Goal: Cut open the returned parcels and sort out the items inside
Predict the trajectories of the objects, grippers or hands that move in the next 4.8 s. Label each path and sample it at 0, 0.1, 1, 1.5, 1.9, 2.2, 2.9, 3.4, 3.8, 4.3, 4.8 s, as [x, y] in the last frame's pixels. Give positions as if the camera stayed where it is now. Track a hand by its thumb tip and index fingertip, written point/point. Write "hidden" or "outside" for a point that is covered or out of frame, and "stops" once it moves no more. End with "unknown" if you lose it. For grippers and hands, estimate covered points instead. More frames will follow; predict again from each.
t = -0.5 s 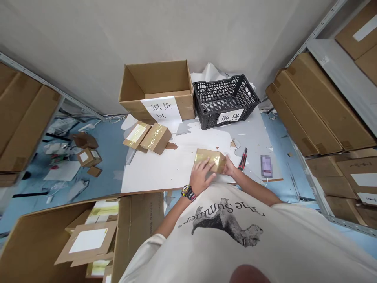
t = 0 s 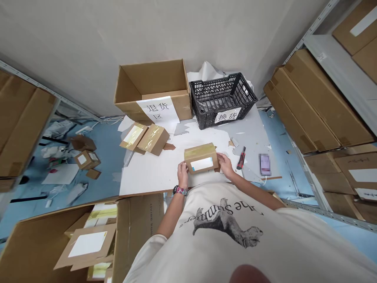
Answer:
red and black utility knife: [242, 159] [242, 159] [229, 142] [206, 154] [216, 150] [226, 149] [242, 153] [239, 158] [231, 160] [243, 146] [235, 160]
left hand: [183, 163]/[187, 162] [186, 164]/[188, 166] [197, 168]/[190, 150] [199, 167]/[192, 150] [199, 167]/[192, 151] [200, 167]/[195, 151] [198, 167]/[194, 151] [211, 159]/[211, 147] [210, 154]/[210, 148] [210, 155]/[211, 150] [216, 166]/[214, 157]
right hand: [218, 162]/[216, 156] [221, 163]/[219, 161] [232, 148]/[230, 142] [212, 155]/[201, 152] [218, 152]/[211, 151] [232, 150]/[223, 149] [250, 156]/[239, 152] [242, 162]/[236, 155] [234, 165]/[227, 158] [244, 152]/[241, 146] [237, 159]/[231, 160]

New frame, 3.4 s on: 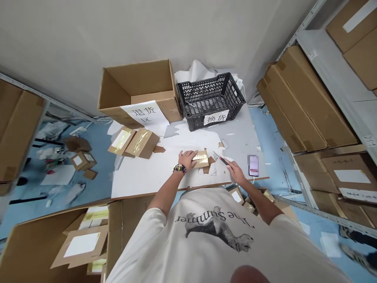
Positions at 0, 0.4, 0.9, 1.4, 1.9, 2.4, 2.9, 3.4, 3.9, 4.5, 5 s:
red and black utility knife: [225, 162] [217, 163] [230, 148] [220, 163] [218, 162] [219, 162] [227, 159] [174, 163] [170, 170] [168, 173] [164, 175]
left hand: [199, 161]/[199, 150] [197, 157]/[198, 150] [197, 158]/[199, 153] [203, 169]/[203, 160] [203, 170]/[202, 162] [203, 170]/[202, 163] [205, 167]/[203, 157] [177, 163]/[174, 161] [169, 171]/[172, 168] [165, 172]/[170, 170] [164, 180]/[163, 173]
right hand: [228, 165]/[224, 158] [221, 168]/[215, 160] [232, 154]/[229, 148] [223, 162]/[219, 162] [220, 160]/[219, 163] [221, 162]/[223, 166] [229, 158]/[225, 160] [193, 170]/[191, 164] [192, 170]/[190, 165] [190, 164]/[191, 163] [189, 164]/[186, 157]

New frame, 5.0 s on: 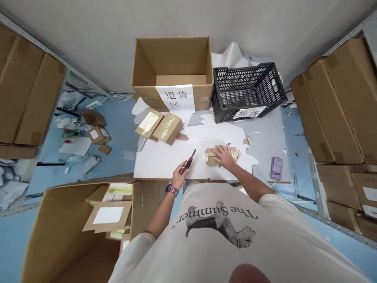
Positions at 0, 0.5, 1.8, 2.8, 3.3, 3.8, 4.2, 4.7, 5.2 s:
red and black utility knife: [188, 164] [197, 165] [186, 162] [188, 159] [240, 154] [228, 155] [221, 155] [236, 155] [249, 153]
left hand: [189, 169]/[187, 161] [196, 169]/[198, 160] [201, 155]/[200, 153] [190, 162]/[187, 163] [211, 162]/[210, 159] [216, 163]/[211, 146] stops
right hand: [213, 157]/[210, 149] [212, 153]/[209, 146] [232, 150]/[231, 148] [242, 158]/[238, 154] [233, 153]/[232, 148] [225, 157]/[219, 154] [223, 157]/[217, 154] [237, 155]/[232, 154] [252, 156]/[243, 153]

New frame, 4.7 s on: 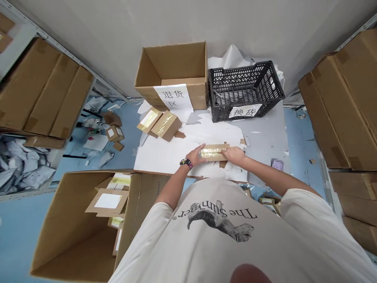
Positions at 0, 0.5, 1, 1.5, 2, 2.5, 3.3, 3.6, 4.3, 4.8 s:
red and black utility knife: [227, 153] [242, 152] [238, 155] [239, 159] [242, 161] [245, 166] [246, 163] [241, 163] [247, 163] [242, 159]
left hand: [207, 161]/[205, 143] [207, 161]/[206, 143] [205, 161]/[204, 143] [203, 160]/[204, 144] [202, 159]/[204, 143] [204, 160]/[205, 144] [216, 155]/[220, 144] [218, 151]/[219, 145] stops
right hand: [229, 153]/[225, 153] [246, 155]/[237, 152] [240, 157]/[234, 152] [242, 163]/[235, 157] [242, 165]/[237, 159] [243, 169]/[240, 164] [246, 166]/[241, 160] [240, 166]/[237, 158] [244, 165]/[241, 158] [242, 163]/[239, 157]

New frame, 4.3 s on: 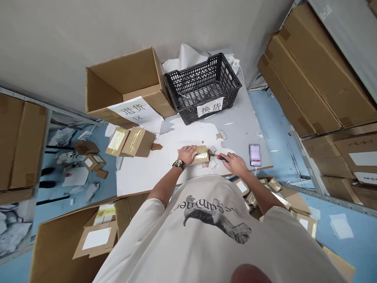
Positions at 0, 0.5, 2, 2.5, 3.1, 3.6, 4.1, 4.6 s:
red and black utility knife: [223, 159] [218, 157] [217, 157] [217, 152] [221, 150] [227, 152] [209, 152] [216, 150]
right hand: [223, 161]/[219, 154] [219, 160]/[216, 154] [219, 160]/[215, 153] [222, 156]/[214, 149] [221, 154]/[217, 148] [230, 157]/[226, 149] [212, 156]/[209, 149] [217, 154]/[215, 147]

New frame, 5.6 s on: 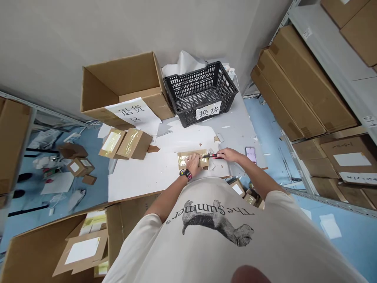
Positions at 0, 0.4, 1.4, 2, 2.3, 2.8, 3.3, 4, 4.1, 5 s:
red and black utility knife: [216, 156] [223, 160] [170, 169] [171, 171] [165, 179] [167, 180] [175, 175] [158, 166] [162, 165] [162, 170]
left hand: [201, 168]/[202, 159] [202, 164]/[203, 155] [169, 170]/[171, 166] [171, 170]/[175, 169] [166, 176]/[168, 176] [163, 177]/[166, 175] [177, 179]/[178, 169] [161, 170]/[158, 162] [164, 170]/[161, 162] [179, 158]/[184, 161]
right hand: [217, 156]/[217, 158] [223, 158]/[224, 163] [195, 165]/[190, 159] [193, 164]/[190, 161] [194, 160]/[190, 157] [192, 160]/[189, 152] [189, 157]/[188, 151] [188, 159]/[187, 152] [189, 160]/[187, 152] [210, 157]/[206, 154]

